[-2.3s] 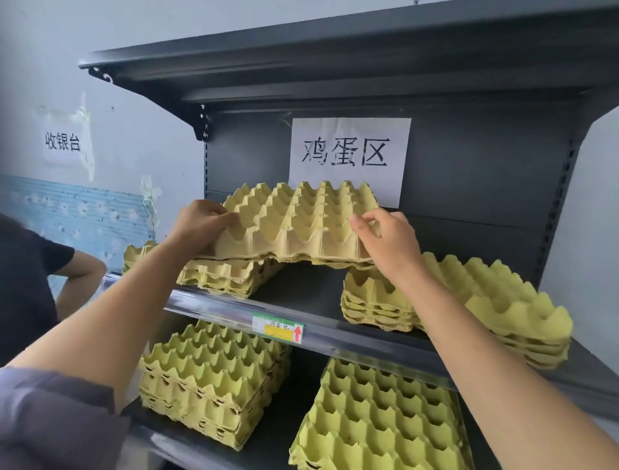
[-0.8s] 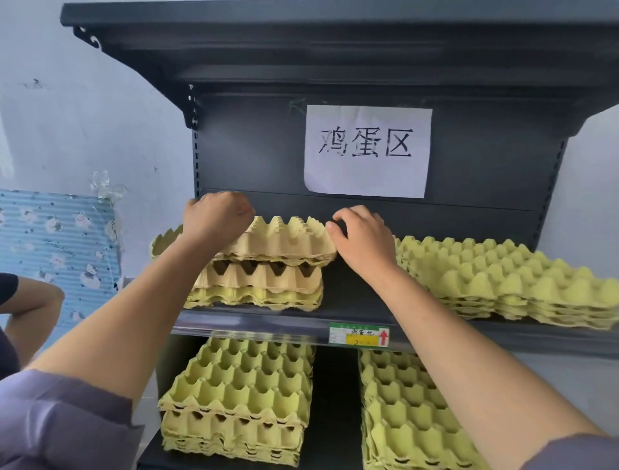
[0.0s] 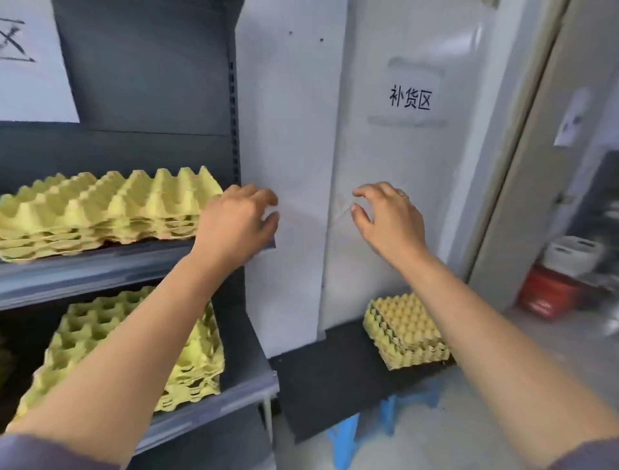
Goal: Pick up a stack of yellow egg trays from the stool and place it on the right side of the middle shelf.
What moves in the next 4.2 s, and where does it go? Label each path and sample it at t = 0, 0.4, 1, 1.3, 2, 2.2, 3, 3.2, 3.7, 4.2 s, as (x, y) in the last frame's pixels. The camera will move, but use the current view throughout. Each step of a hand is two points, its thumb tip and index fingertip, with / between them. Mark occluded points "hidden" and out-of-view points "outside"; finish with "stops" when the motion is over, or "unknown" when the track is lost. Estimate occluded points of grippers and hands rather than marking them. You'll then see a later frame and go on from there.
left hand: (275, 210)/(270, 203) (374, 255)/(371, 250) (437, 292)/(434, 289) (438, 293)/(433, 291) (413, 299)/(409, 299) (405, 313)/(398, 307) (394, 304)/(387, 304) (395, 308)/(387, 307) (392, 319)/(381, 317) (392, 316)/(381, 312)
right hand: (356, 203)/(356, 189) (425, 258)/(424, 248) (472, 297)/(467, 291) (469, 295)/(464, 291) (450, 301)/(446, 301) (443, 313)/(440, 310) (435, 308)/(439, 305) stops

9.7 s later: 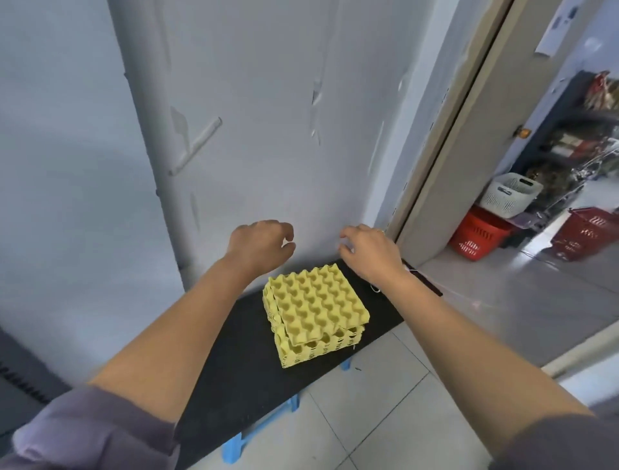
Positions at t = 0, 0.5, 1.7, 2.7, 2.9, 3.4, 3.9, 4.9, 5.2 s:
yellow egg tray stack: (317, 302) (317, 302) (319, 292) (345, 186) (333, 182) (244, 195) (13, 309) outside hidden
left hand: (291, 237)/(291, 234) (305, 285)/(305, 276) (297, 298)/(280, 286) (323, 178)/(308, 168) (315, 178)/(298, 166) (220, 214)/(191, 201) outside unknown
right hand: (341, 239)/(340, 230) (356, 278)/(356, 267) (353, 294)/(362, 292) (394, 197)/(403, 188) (382, 189)/(393, 180) (323, 193)/(332, 164) (66, 329)/(120, 256) unknown

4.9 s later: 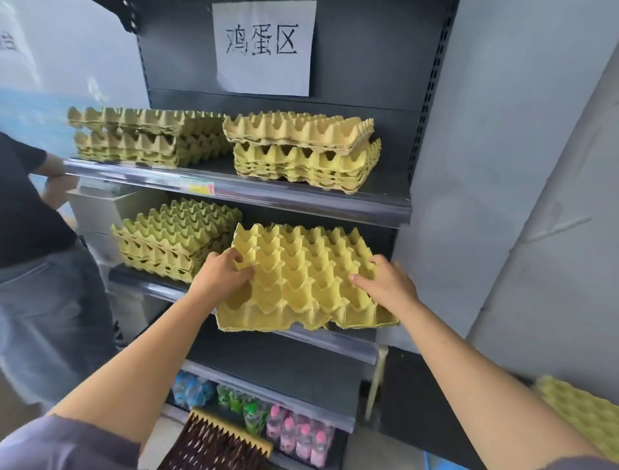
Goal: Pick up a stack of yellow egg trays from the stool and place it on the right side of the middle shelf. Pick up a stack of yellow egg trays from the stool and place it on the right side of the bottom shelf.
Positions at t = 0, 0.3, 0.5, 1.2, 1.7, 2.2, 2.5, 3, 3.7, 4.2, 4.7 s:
yellow egg tray stack: (302, 278) (239, 273) (209, 256) (168, 218) (199, 149) (205, 106) (204, 101) (207, 127) (206, 127) (206, 127) hidden
left hand: (255, 265)/(240, 257) (140, 250)/(126, 253) (64, 232)/(60, 237) outside/(0, 232) (107, 146)/(97, 142) (107, 88)/(101, 86) (96, 66)/(93, 69) (96, 83)/(99, 90) (145, 66)/(152, 72) (311, 126)/(314, 134) (527, 226)/(526, 225)
right hand: (349, 274)/(370, 257) (257, 263)/(283, 240) (218, 243)/(245, 220) (153, 196)/(183, 172) (210, 130)/(225, 113) (198, 83)/(207, 78) (173, 69)/(186, 74) (162, 84)/(177, 99) (194, 78)/(211, 84) (373, 139)/(387, 137) (575, 249)/(591, 244)

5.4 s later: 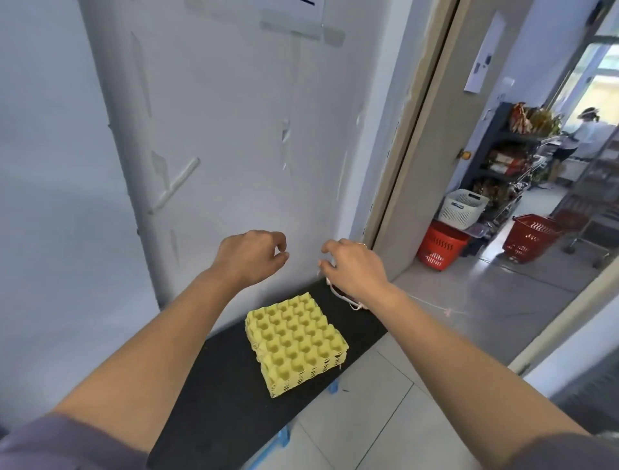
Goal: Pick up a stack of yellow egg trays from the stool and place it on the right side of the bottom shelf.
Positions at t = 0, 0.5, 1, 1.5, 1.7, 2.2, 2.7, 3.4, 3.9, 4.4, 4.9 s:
yellow egg tray stack: (296, 339) (296, 339) (296, 339) (296, 339) (291, 342) (293, 341) (294, 337) (299, 333) (301, 318) (306, 277) (317, 263)
left hand: (286, 245)/(283, 244) (297, 246)/(295, 248) (298, 289)/(297, 287) (288, 339)/(280, 326) (283, 350)/(270, 337) (279, 343)/(261, 347) (271, 340)/(259, 342) (275, 332)/(259, 333) (279, 313)/(261, 315) (278, 272)/(258, 269) (282, 264)/(255, 255)
right hand: (321, 256)/(323, 244) (327, 255)/(329, 254) (327, 289)/(329, 286) (325, 326)/(331, 317) (323, 334)/(335, 324) (336, 333)/(337, 329) (336, 328)/(338, 322) (332, 325)/(340, 320) (338, 312)/(342, 309) (347, 269)/(358, 266) (370, 267)/(367, 258)

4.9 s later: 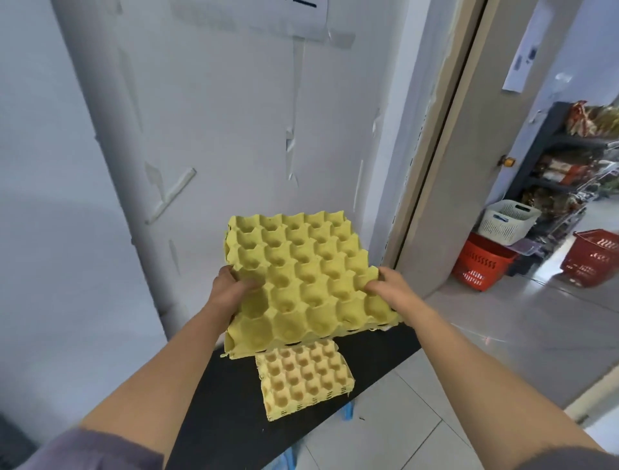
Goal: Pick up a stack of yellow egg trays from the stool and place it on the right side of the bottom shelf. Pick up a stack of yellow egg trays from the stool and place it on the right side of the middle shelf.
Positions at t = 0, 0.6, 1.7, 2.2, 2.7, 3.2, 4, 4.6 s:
yellow egg tray stack: (305, 281) (204, 321) outside outside outside outside outside hidden
left hand: (262, 280)/(238, 270) (74, 385)/(46, 355) unknown
right hand: (363, 287)/(363, 277) (296, 338)/(297, 296) outside outside outside outside (223, 413)/(234, 378) (328, 343)/(331, 334)

